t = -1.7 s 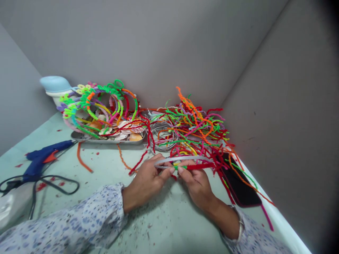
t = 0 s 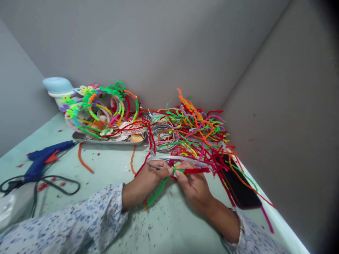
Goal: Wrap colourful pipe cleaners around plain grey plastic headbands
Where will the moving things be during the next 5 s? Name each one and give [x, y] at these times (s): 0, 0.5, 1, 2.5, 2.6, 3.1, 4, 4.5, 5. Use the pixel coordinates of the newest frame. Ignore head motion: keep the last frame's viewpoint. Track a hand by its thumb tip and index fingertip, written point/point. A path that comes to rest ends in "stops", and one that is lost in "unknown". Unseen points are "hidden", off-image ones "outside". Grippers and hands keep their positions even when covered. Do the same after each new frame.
grey headband partly wrapped in red: [179, 162] [187, 157] [194, 146] [182, 146] [182, 146] [181, 146] [179, 146] [179, 146] [180, 149]
green pipe cleaner: [161, 188] [166, 179] [169, 170] [167, 179] [168, 178] [170, 171] [174, 153] stops
left hand: [174, 169]/[171, 176] [177, 167]/[175, 173] [150, 158]/[152, 161] [177, 167]/[178, 166] [177, 167]/[178, 166] [176, 167]/[176, 167] [178, 166]/[173, 167] [176, 163]/[172, 167] [175, 163]/[170, 168]
right hand: [178, 172]/[173, 173] [184, 162]/[181, 168] [187, 156]/[186, 163] [183, 162]/[179, 164] [182, 162]/[179, 164] [181, 162]/[180, 166] [180, 164]/[178, 165] [180, 163]/[178, 165] [179, 167]/[175, 165]

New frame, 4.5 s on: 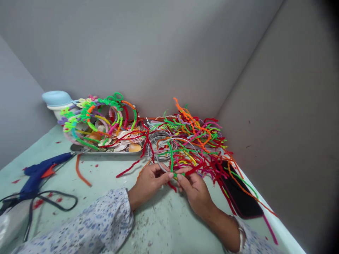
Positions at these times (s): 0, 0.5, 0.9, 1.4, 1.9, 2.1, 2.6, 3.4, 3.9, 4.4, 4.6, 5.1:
grey headband partly wrapped in red: [177, 157] [178, 159] [179, 160] [179, 161] [178, 163] [178, 163] [178, 162] [178, 164] [178, 168] [178, 170] [178, 171] [179, 162]
green pipe cleaner: [172, 162] [171, 163] [171, 164] [171, 167] [171, 170] [171, 170] [171, 169] [170, 170] [169, 170] [169, 173] [170, 174] [170, 167]
left hand: [174, 174]/[171, 178] [174, 174]/[169, 179] [173, 173]/[170, 178] [171, 171]/[165, 181] [170, 172]/[166, 179] [170, 171]/[165, 179] [171, 170]/[163, 181] [171, 169]/[161, 181] [171, 171]/[161, 181] [169, 170]/[163, 182] [169, 171]/[166, 182] [171, 170]/[165, 179]
right hand: [179, 174]/[177, 176] [178, 178]/[174, 176] [178, 177]/[175, 175] [178, 178]/[173, 175] [177, 180]/[172, 178] [177, 181]/[172, 178] [177, 179]/[173, 176] [177, 179]/[173, 177] [177, 178]/[173, 177] [176, 180]/[171, 178] [176, 181]/[170, 178] [179, 176]/[175, 175]

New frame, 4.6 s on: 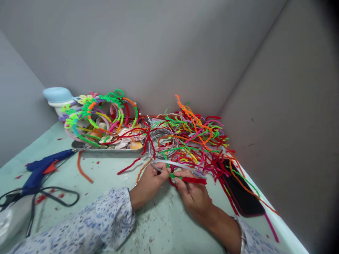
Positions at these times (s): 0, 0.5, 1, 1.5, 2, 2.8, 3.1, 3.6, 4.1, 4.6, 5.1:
grey headband partly wrapped in red: [179, 168] [181, 159] [182, 158] [183, 165] [183, 169] [183, 179] [186, 176] [188, 173] [189, 180] [188, 181] [190, 177]
green pipe cleaner: [171, 171] [172, 164] [173, 163] [173, 166] [176, 172] [179, 171] [180, 171] [179, 171] [181, 172] stops
left hand: [170, 168]/[167, 179] [172, 167]/[167, 176] [173, 171]/[170, 166] [174, 172]/[175, 169] [173, 170]/[175, 171] [173, 170]/[176, 168] [173, 171]/[178, 169] [174, 171]/[179, 173] [175, 171]/[178, 174] [175, 173]/[177, 178] [175, 175]/[177, 181]
right hand: [177, 178]/[172, 176] [180, 173]/[176, 172] [181, 172]/[178, 171] [181, 172]/[177, 171] [182, 173]/[177, 177] [182, 173]/[177, 173] [184, 172]/[180, 177] stops

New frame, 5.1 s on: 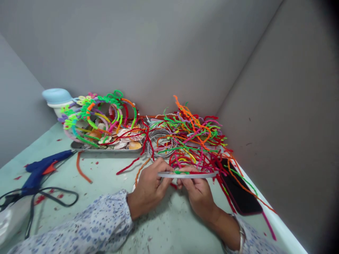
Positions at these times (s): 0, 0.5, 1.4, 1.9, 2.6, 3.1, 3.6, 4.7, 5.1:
grey headband partly wrapped in red: [187, 176] [184, 163] [179, 161] [180, 169] [180, 168] [180, 170] [179, 167] [181, 167] [183, 165]
green pipe cleaner: [180, 171] [178, 172] [164, 193] [169, 191] [168, 192] [169, 192] [168, 189] [171, 190] [172, 189]
left hand: [172, 174]/[175, 180] [173, 172]/[170, 180] [174, 173]/[169, 179] [174, 171]/[170, 180] [174, 171]/[171, 181] [171, 172]/[168, 180] [171, 171]/[172, 178] stops
right hand: [182, 174]/[178, 177] [179, 173]/[175, 179] [176, 172]/[174, 179] [177, 171]/[176, 185] [177, 171]/[176, 184] [177, 171]/[177, 184] [177, 172]/[176, 182] [178, 170]/[177, 182] [178, 169]/[178, 180]

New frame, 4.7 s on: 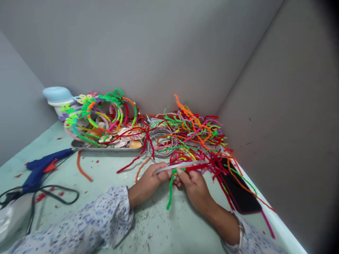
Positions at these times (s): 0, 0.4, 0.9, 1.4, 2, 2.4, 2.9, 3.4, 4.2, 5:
grey headband partly wrapped in red: [182, 166] [184, 163] [184, 162] [183, 164] [182, 170] [182, 170] [181, 171] [181, 171] [180, 173] [181, 174]
green pipe cleaner: [171, 188] [172, 187] [174, 184] [174, 175] [166, 163] stops
left hand: [175, 172]/[173, 179] [173, 175]/[172, 179] [173, 174]/[173, 178] [172, 173]/[171, 177] [173, 173]/[170, 178] [173, 173]/[169, 177] [170, 171]/[169, 178] [168, 170]/[166, 178] [170, 171]/[168, 179] [173, 170]/[170, 180]

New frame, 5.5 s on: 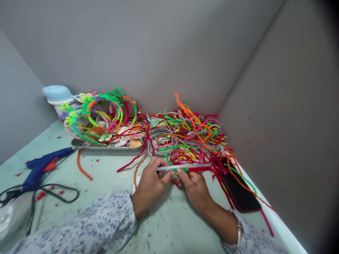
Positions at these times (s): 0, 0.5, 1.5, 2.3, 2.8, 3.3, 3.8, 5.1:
grey headband partly wrapped in red: [184, 167] [183, 170] [184, 172] [183, 182] [184, 182] [183, 179] [184, 185] [180, 168]
green pipe cleaner: [169, 162] [168, 160] [176, 169] [180, 169] [181, 169] [182, 169] [182, 169] [168, 189]
left hand: [172, 171]/[170, 171] [172, 171]/[176, 171] [173, 171]/[176, 168] [172, 170]/[174, 166] [172, 169]/[175, 169] [172, 169]/[174, 171] [173, 169]/[174, 173] [174, 169]/[168, 177]
right hand: [178, 168]/[180, 185] [179, 170]/[179, 179] [179, 169]/[178, 175] [180, 169]/[177, 173] [180, 169]/[178, 173] [180, 169]/[178, 173] [181, 169]/[178, 173] [176, 170]/[178, 183]

